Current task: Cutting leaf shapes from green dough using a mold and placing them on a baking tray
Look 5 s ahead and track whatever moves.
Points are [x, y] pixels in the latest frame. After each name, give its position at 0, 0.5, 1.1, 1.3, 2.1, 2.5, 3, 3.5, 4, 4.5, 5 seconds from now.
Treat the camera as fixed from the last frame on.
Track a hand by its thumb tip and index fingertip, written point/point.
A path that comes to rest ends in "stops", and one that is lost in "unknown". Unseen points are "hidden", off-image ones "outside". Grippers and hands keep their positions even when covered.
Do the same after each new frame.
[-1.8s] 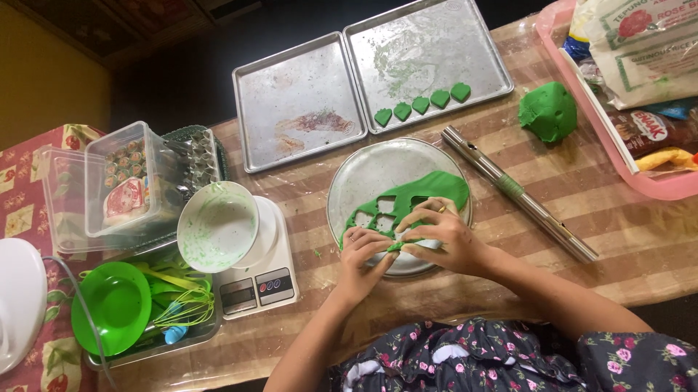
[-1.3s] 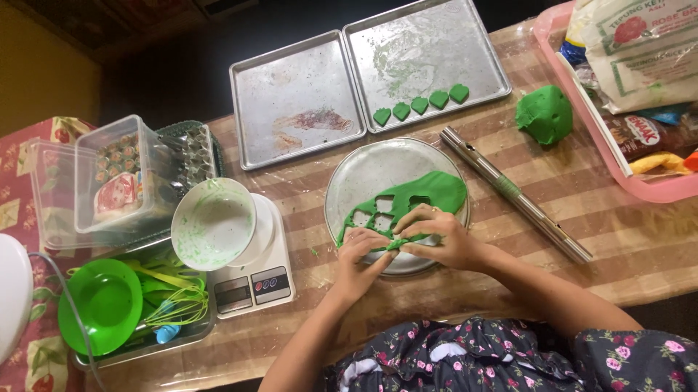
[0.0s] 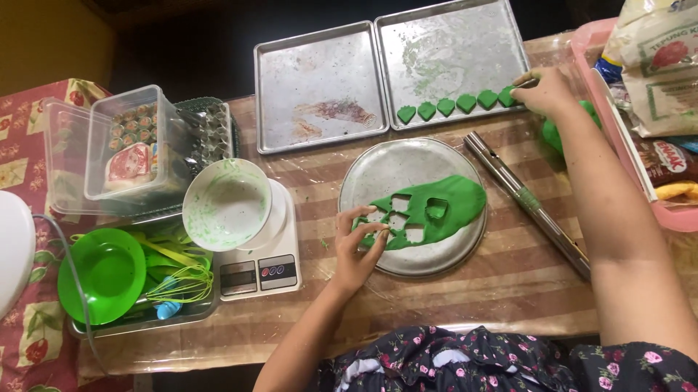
small green leaf mold: [437, 209] [437, 209] [437, 209] [436, 208] [424, 212] stops
left hand: [385, 230]/[385, 227] [383, 227]/[382, 224] [384, 223]/[379, 225] [373, 216]/[377, 213] [404, 237]/[411, 216] [403, 236]/[408, 216] [407, 237]/[415, 213] stops
right hand: [512, 94]/[513, 88] [503, 101]/[511, 83] [441, 172]/[458, 153] [445, 202]/[444, 181] [424, 220]/[423, 201] [422, 217]/[423, 203] [436, 209]/[432, 202] stops

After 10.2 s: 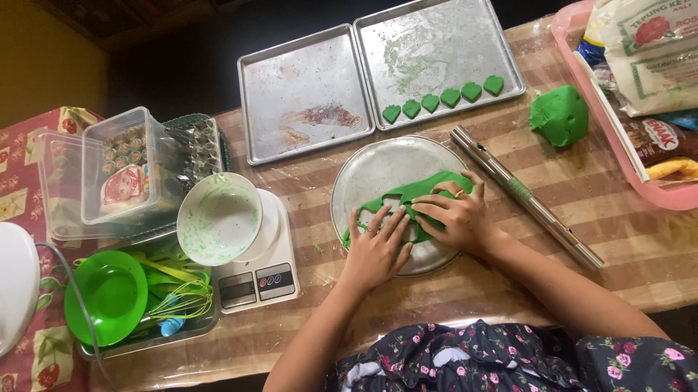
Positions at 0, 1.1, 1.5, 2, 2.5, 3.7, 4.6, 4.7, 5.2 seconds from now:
right hand: [418, 213]/[414, 209] [418, 213]/[419, 210] [424, 212]/[425, 213] [423, 211]/[426, 215] [420, 220]/[421, 222] [417, 223]/[410, 210] [418, 217]/[420, 204] stops

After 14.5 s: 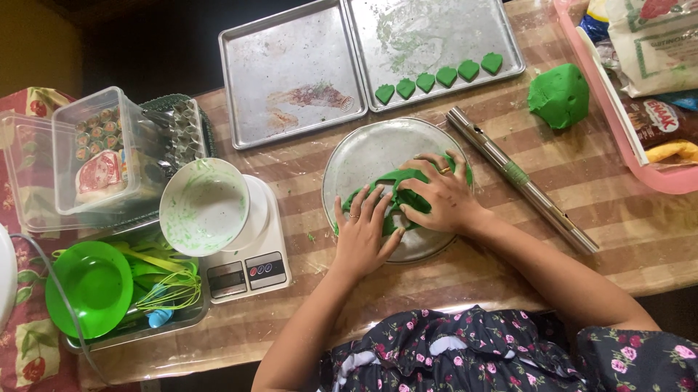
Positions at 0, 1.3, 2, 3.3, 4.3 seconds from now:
small green leaf mold: [404, 196] [403, 196] [406, 195] [392, 215] [390, 220]
left hand: [401, 231]/[391, 195] [402, 231]/[390, 196] [401, 230]/[390, 196] [397, 234]/[392, 201] [395, 232]/[401, 207]
right hand: [403, 204]/[402, 188] [404, 206]/[405, 185] [404, 202]/[406, 184] [397, 224]/[394, 226] [391, 230]/[389, 227]

